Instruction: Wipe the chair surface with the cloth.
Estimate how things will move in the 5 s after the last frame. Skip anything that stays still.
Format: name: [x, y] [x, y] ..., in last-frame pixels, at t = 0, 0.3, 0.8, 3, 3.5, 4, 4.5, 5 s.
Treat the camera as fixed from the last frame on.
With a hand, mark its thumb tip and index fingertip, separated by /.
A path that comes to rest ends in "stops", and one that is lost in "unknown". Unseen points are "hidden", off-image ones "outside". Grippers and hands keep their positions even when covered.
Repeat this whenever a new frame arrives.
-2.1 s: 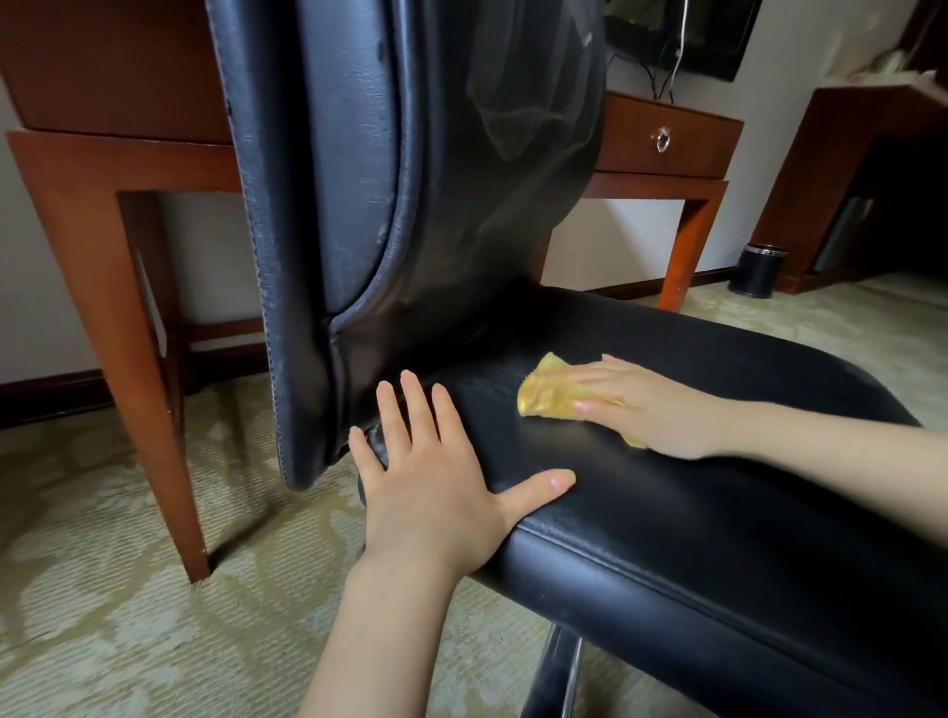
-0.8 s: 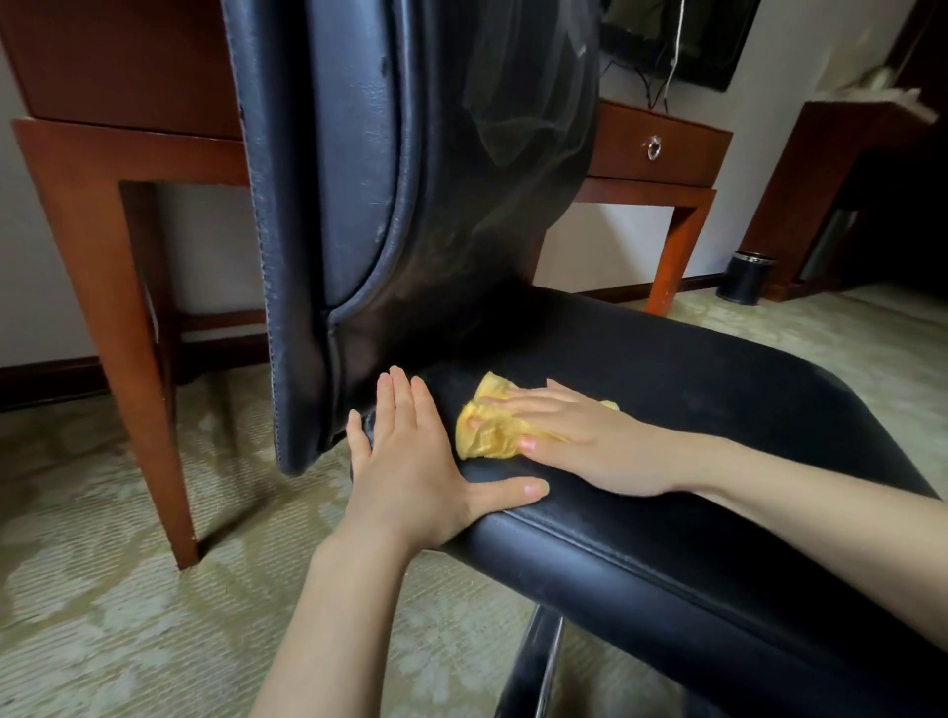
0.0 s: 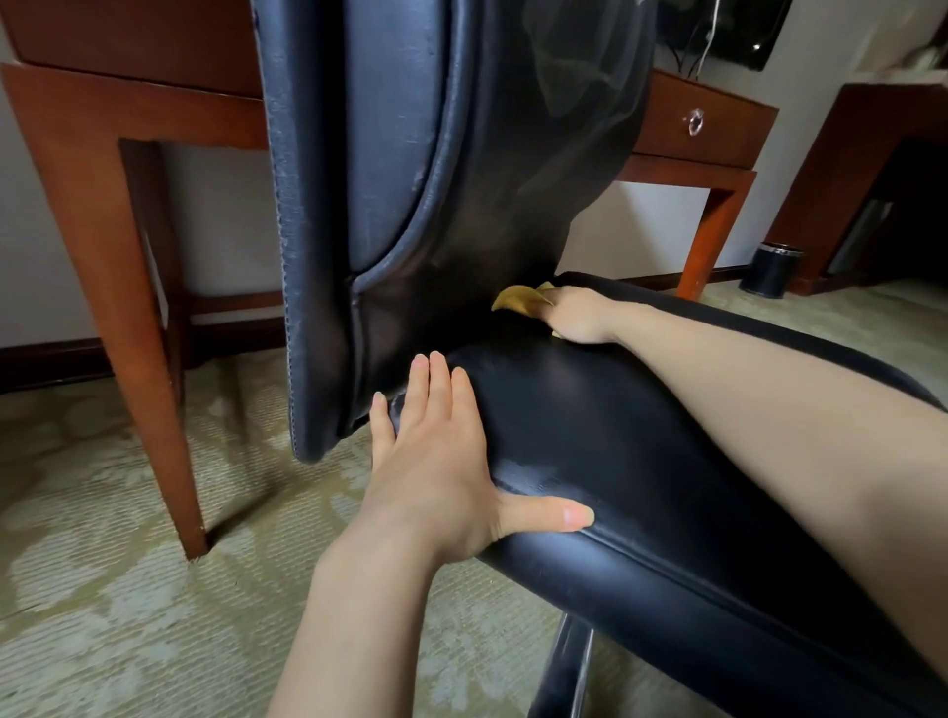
yellow cleaning cloth: [526, 301] [525, 295] [472, 339] hidden [816, 528] [699, 558] [698, 390] [857, 421]
black leather office chair: [496, 308] [476, 308] [511, 285] [606, 315] [603, 319] [589, 309] [642, 308] [663, 313]
left hand: [592, 521]/[460, 345] [582, 513]/[464, 347] [580, 504]/[411, 350] [698, 549]/[606, 404] [690, 547]/[588, 399] [615, 508]/[530, 399] [700, 559]/[574, 411] [751, 585]/[624, 426]
right hand: [528, 306]/[525, 302] [527, 306]/[538, 291] [462, 346]/[430, 359] unknown

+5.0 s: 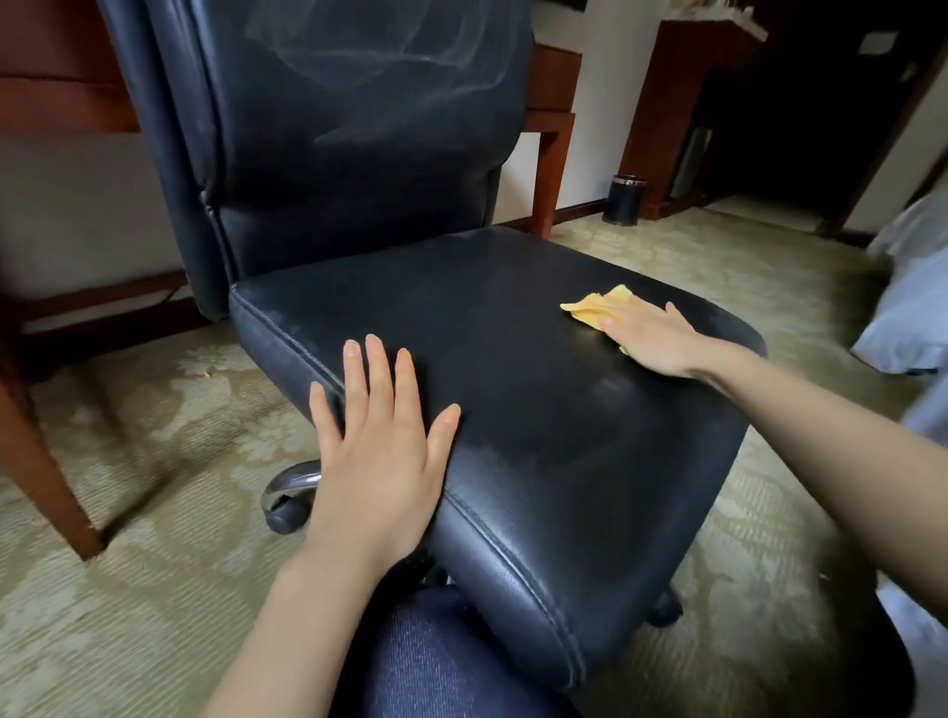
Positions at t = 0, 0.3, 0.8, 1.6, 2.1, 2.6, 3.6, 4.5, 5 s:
yellow cleaning cloth: [600, 308] [573, 364] [504, 552] [705, 303] [672, 315] [623, 477] [733, 308] [603, 464] [458, 440]
black leather office chair: [385, 244] [391, 250] [408, 251] [506, 247] [505, 245] [519, 250] [517, 258] [472, 247] [425, 252]
left hand: [449, 405]/[395, 332] [436, 399]/[389, 336] [459, 405]/[437, 326] [592, 390]/[549, 333] [592, 395]/[559, 342] [582, 388]/[551, 345] [582, 392]/[555, 359] [441, 371]/[440, 347] [359, 420]/[336, 388]
right hand: [607, 317]/[585, 300] [589, 383]/[549, 356] [512, 596]/[460, 544] [713, 309]/[701, 306] [673, 320]/[657, 306] [615, 513]/[581, 465] [735, 312]/[724, 313] [608, 503]/[560, 462] [470, 466]/[413, 438]

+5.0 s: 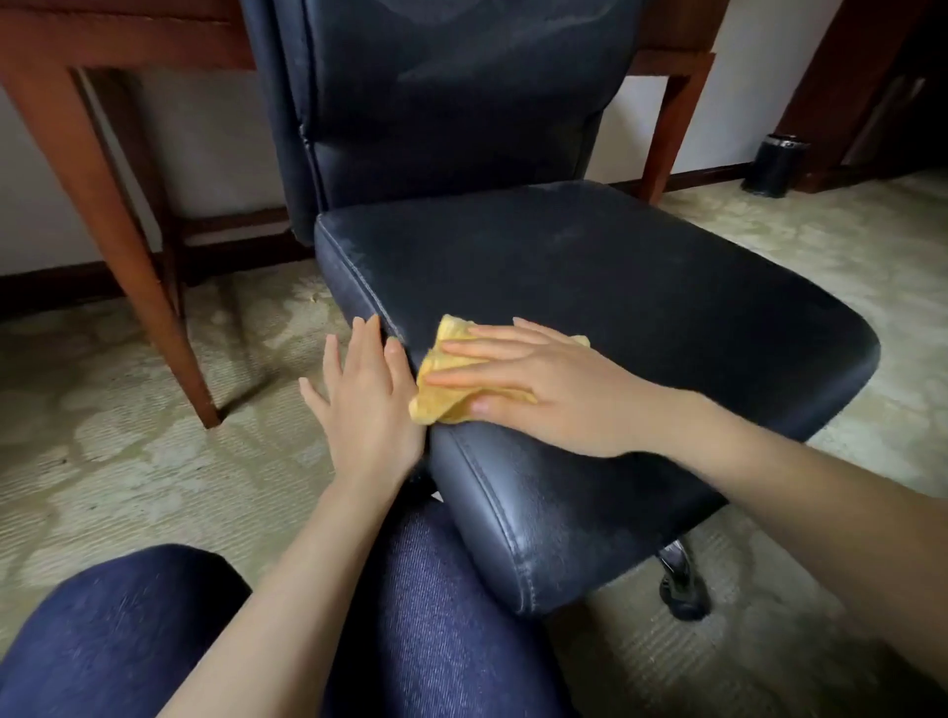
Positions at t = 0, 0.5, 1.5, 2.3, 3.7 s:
yellow cleaning cloth: [459, 373] [382, 287] [583, 447] [533, 276] [577, 184]
black leather office chair: [467, 192] [442, 197] [463, 200] [457, 188] [404, 164]
left hand: [383, 343]/[373, 314] [364, 362]/[372, 336] [398, 339]/[382, 361] [390, 350]/[381, 377] [392, 187]/[420, 183]
right hand: [463, 398]/[420, 364] [378, 300]/[355, 296] [591, 473]/[550, 425] [533, 285]/[523, 268] [570, 182]/[564, 178]

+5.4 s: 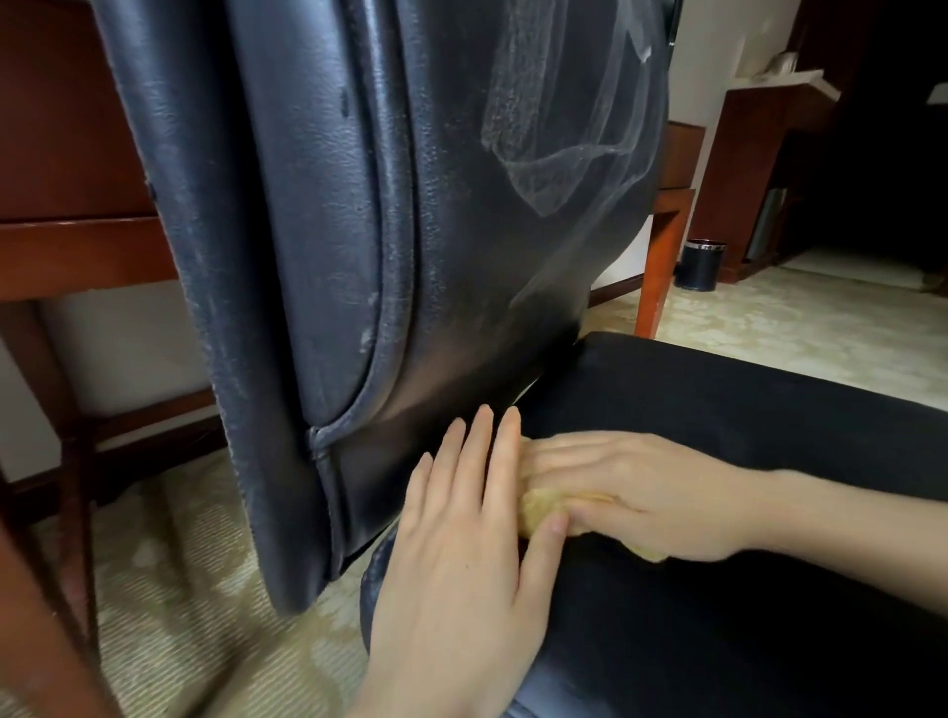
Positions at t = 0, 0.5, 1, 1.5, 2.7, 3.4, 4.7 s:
yellow cleaning cloth: [555, 508] [602, 353] [595, 361] [621, 466] hidden hidden hidden
black leather office chair: [511, 378] [506, 391] [508, 392] [497, 389] [591, 58] stops
left hand: [560, 521]/[504, 391] [573, 525]/[542, 409] [575, 508]/[547, 408] [548, 522]/[506, 465] unknown
right hand: [545, 496]/[511, 481] [606, 348]/[604, 346] [586, 363]/[574, 369] [617, 475]/[587, 442] unknown

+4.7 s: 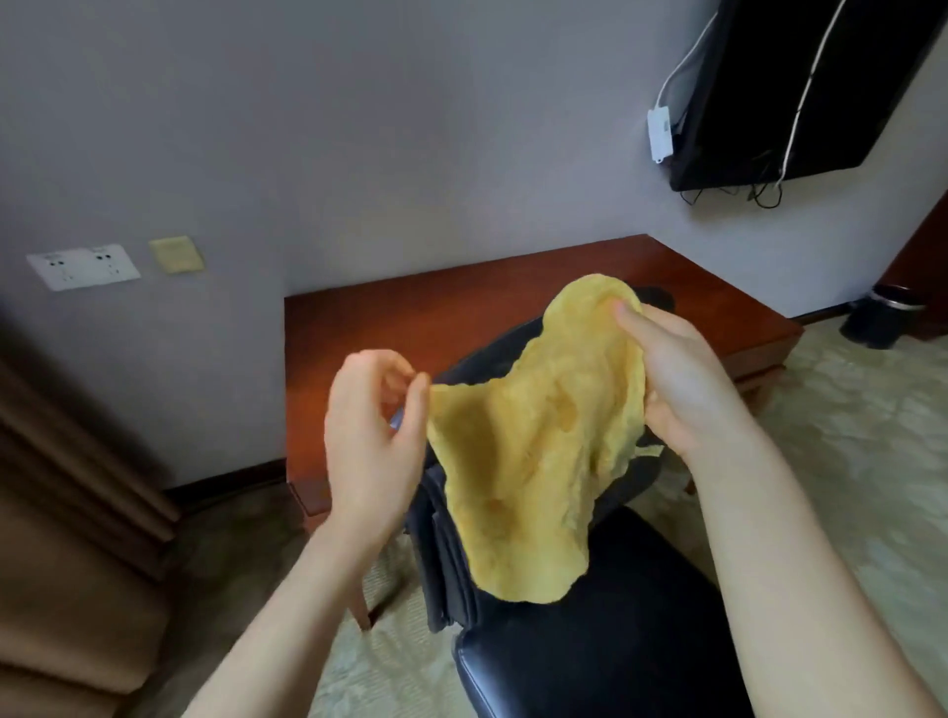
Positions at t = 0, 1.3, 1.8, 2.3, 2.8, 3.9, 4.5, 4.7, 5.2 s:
yellow cleaning cloth: [541, 441] [580, 451] [627, 313] [525, 363] [513, 373] [596, 319] [463, 408] [492, 388] [621, 318]
black leather office chair: [541, 555] [541, 555] [553, 540] [548, 544] [551, 546] [551, 530] [549, 536] [535, 540] [543, 528]
left hand: [418, 374]/[415, 380] [498, 383]/[503, 374] [436, 356]/[446, 353] [428, 358]/[448, 367] [429, 358]/[450, 373] [428, 357]/[426, 403] [424, 362]/[453, 364] [435, 367]/[457, 350] [434, 354]/[467, 341]
right hand: [608, 299]/[583, 303] [585, 423]/[590, 408] [634, 297]/[649, 280] [505, 362]/[510, 355] [499, 379]/[486, 376] [593, 316]/[599, 316] [455, 411]/[443, 394] [494, 385]/[478, 367] [623, 309]/[636, 303]

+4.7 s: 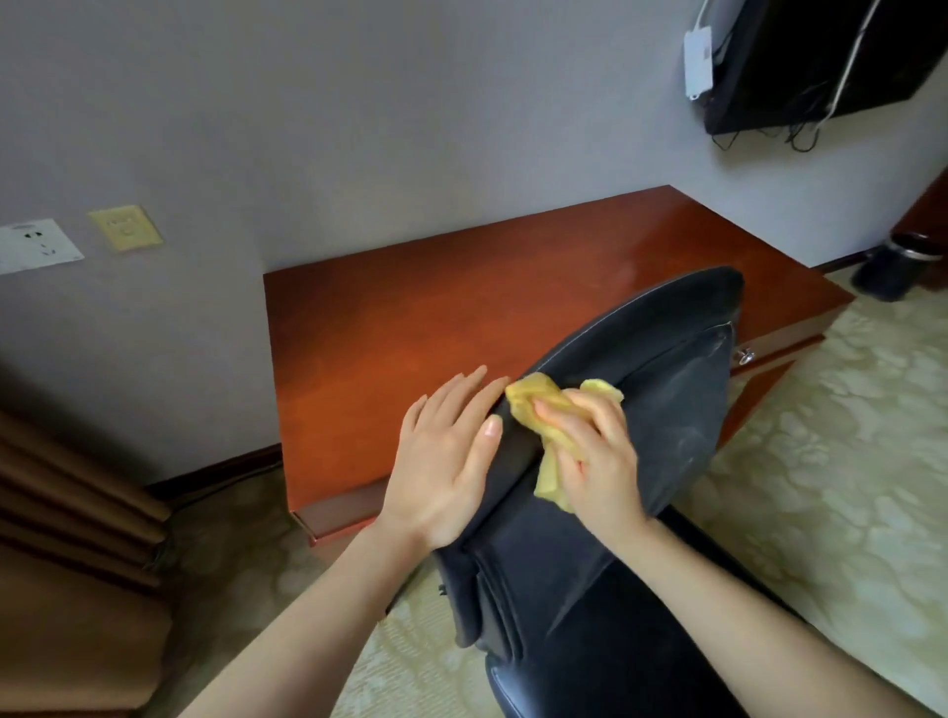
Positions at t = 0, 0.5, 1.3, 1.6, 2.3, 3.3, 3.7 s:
yellow cleaning cloth: [554, 422] [698, 312] [537, 421] [582, 394] [794, 337] [761, 364] [774, 400]
black leather office chair: [585, 570] [582, 541] [597, 497] [650, 518] [690, 492] [758, 512] [738, 525]
left hand: [490, 413]/[509, 375] [489, 397]/[522, 363] [508, 362]/[539, 338] [545, 359]/[550, 325] [583, 346]/[572, 308] [742, 388]/[706, 337] [764, 427]/[716, 380]
right hand: [556, 417]/[535, 395] [703, 301]/[717, 292] [524, 426]/[519, 403] [584, 389]/[560, 382] [799, 336]/[815, 313] [774, 389]/[757, 358] [781, 417]/[750, 401]

